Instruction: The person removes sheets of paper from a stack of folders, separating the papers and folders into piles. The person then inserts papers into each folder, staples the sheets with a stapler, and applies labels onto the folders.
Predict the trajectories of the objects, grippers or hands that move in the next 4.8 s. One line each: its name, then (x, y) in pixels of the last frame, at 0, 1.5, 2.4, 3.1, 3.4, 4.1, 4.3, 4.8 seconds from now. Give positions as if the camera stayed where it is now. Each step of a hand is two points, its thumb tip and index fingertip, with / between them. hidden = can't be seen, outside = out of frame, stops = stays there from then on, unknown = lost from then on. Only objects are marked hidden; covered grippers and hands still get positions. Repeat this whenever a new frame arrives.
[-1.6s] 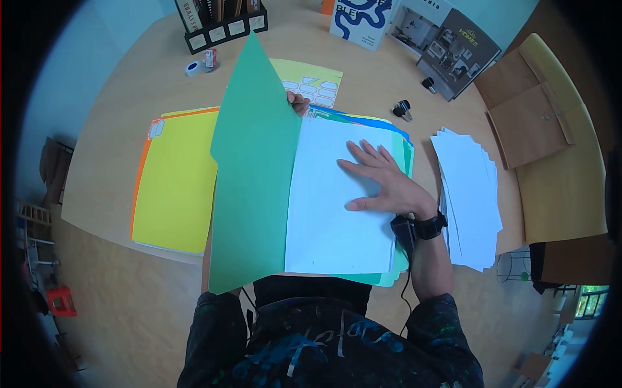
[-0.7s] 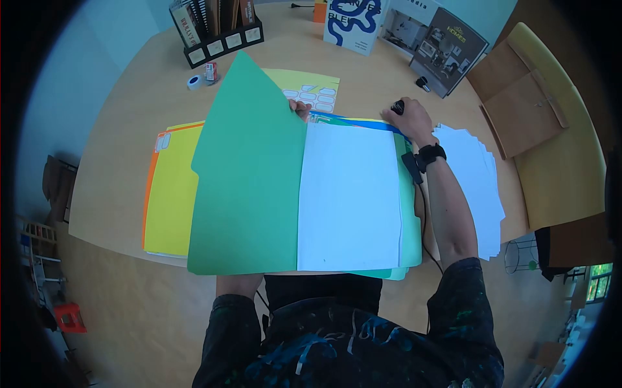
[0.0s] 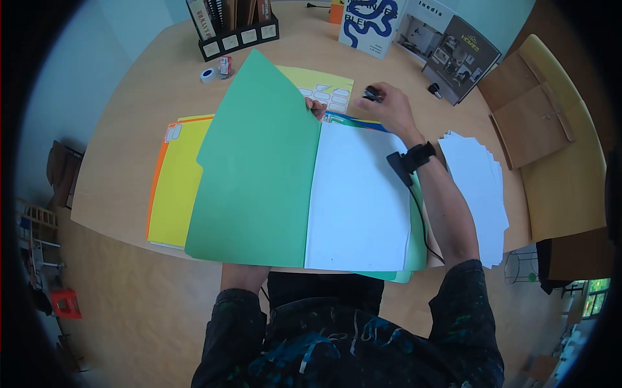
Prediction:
green file folder: (287, 179) (371, 197) (371, 201) (366, 203) (360, 203) (381, 183) (402, 135) (185, 178)
small black stapler: (373, 94) (414, 112) stops
left hand: (271, 231)/(267, 225) (348, 127)/(341, 108) (344, 132)/(340, 119) (328, 107)/(335, 114) (343, 121)/(340, 116) (356, 121)/(349, 105) (277, 85)/(266, 70) (151, 135)/(148, 133)
right hand: (360, 107)/(369, 96) (396, 182)/(395, 159) (389, 98)/(391, 92) (330, 128)/(337, 110) (344, 116)/(347, 110) (429, 120)/(419, 121) (422, 124)/(413, 128) (398, 144)/(400, 139)

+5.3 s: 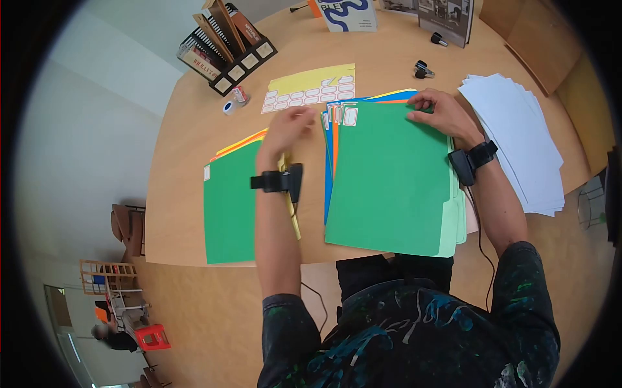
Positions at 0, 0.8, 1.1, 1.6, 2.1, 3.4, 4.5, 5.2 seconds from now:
green file folder: (392, 178) (391, 174) (389, 162) (404, 174) (415, 169) (321, 175) (325, 174) (325, 173)
white paper sheet: hidden hidden hidden hidden hidden (390, 156) (400, 170) (400, 170)
small black stapler: (423, 70) (423, 70) (423, 70) (423, 70) (423, 70) (423, 70) (423, 70) (382, 66)
left hand: (313, 110)/(309, 116) (340, 119)/(333, 115) (332, 107)/(329, 104) (350, 114)/(352, 107) (352, 108)/(354, 108) (298, 116)/(306, 113) (303, 114)/(311, 115) (312, 108)/(317, 111)
right hand: (413, 116)/(413, 105) (418, 106)/(418, 98) (426, 85)/(420, 83) (426, 85)/(416, 87) (429, 85)/(425, 81) (428, 207)/(414, 197) (401, 100)/(401, 72) (367, 78)/(382, 67)

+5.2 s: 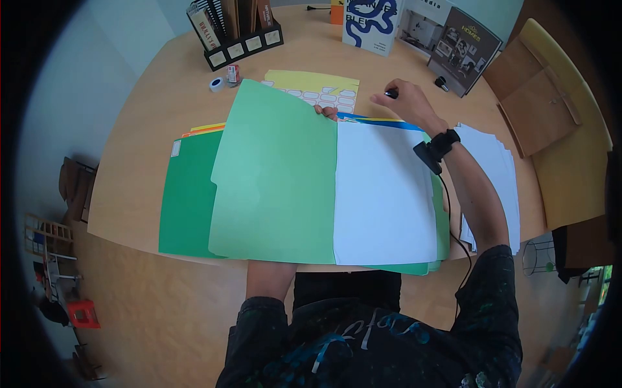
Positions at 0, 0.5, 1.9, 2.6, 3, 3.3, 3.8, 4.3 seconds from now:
green file folder: (309, 179) (308, 179) (408, 188) (400, 195) (405, 204) (401, 201) (397, 202) (406, 197)
small black stapler: (392, 93) (392, 92) hidden (424, 107) stops
left hand: (313, 111)/(318, 116) (310, 111)/(315, 115) (355, 121)/(344, 109) (358, 134)/(351, 122) (358, 133)/(352, 121) (357, 129)/(351, 119) (350, 116)/(349, 120) (364, 141)/(362, 130)
right hand: (376, 100)/(391, 94) (375, 102)/(390, 93) (415, 186)/(409, 158) (454, 110)/(450, 109) (353, 113)/(355, 98) (351, 116)/(349, 98) (350, 129)/(357, 123) (390, 126)/(391, 121)

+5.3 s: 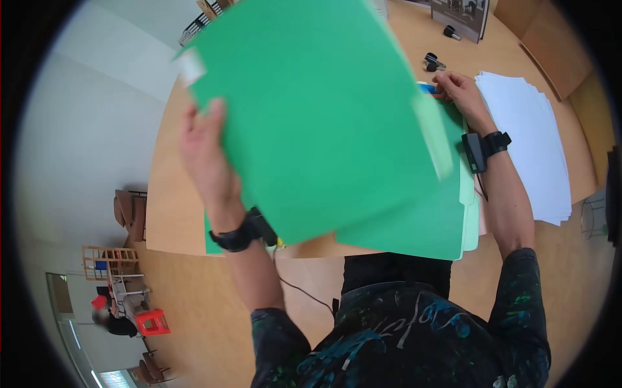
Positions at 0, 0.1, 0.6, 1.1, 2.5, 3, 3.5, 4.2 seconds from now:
green file folder: (316, 112) (259, 99) (235, 192) (227, 190) stops
green file folder: (418, 223) (418, 223) (418, 223) (418, 223) (388, 149) (398, 162) (405, 166) hidden
left hand: (221, 107)/(217, 93) (175, 130)/(176, 118) (199, 174)/(199, 172) (291, 113)/(287, 113) (331, 106)/(326, 95) (343, 104)/(345, 95) (345, 106)/(344, 100) unknown
right hand: (439, 73)/(435, 80) (435, 77)/(432, 83) (434, 82)/(433, 85) (431, 83)/(431, 86) (438, 73)/(432, 82) (432, 82)/(428, 87) (434, 87)/(431, 94) (482, 91)/(492, 87)

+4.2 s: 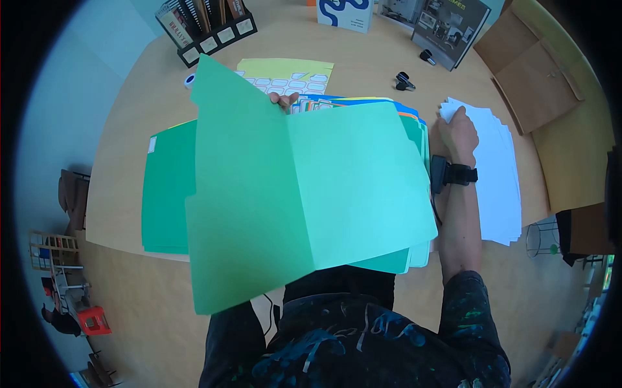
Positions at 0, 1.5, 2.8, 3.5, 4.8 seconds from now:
green file folder: hidden hidden (273, 177) (269, 177) (254, 171)
white paper sheet: (488, 170) (352, 167) (352, 187) stops
small black stapler: (403, 81) (403, 81) (402, 79) (314, 96) (404, 83)
right hand: (448, 116)/(458, 114) (361, 164)/(358, 116) (396, 85)/(409, 70) (311, 115)/(319, 93) (380, 144)/(395, 138)

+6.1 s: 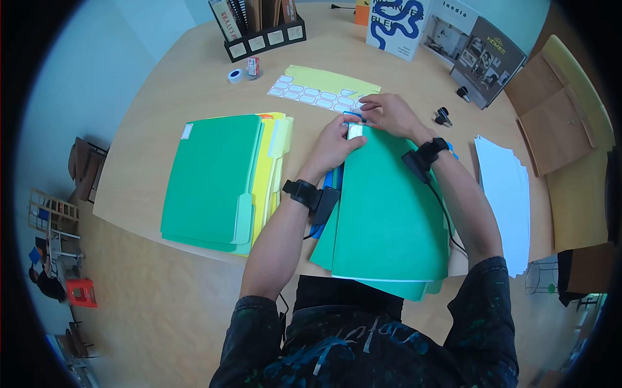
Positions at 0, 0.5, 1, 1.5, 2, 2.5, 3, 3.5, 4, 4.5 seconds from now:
green file folder: (391, 204) (390, 212) (396, 209) (261, 134) (203, 171) (217, 175) stops
green file folder: hidden hidden hidden (388, 214) (388, 214) (385, 213) (389, 203) (397, 190) (401, 207) (343, 206)
left hand: (366, 139)/(362, 120) (353, 115)/(362, 125) (381, 159)/(377, 136) (190, 123)/(191, 114) (174, 147)/(164, 139) (372, 159)/(348, 138) (355, 144)/(346, 133) (349, 132)/(346, 128) (368, 136)/(366, 126) (324, 106)/(335, 110)
right hand: (365, 118)/(365, 102) (360, 140)/(364, 126) (385, 121)/(384, 120) (441, 142)/(439, 139) (430, 164)/(437, 154) (432, 157)/(435, 152) (444, 146)/(442, 140) (458, 135)/(444, 138) (448, 140)/(439, 149) (461, 142)/(465, 136)

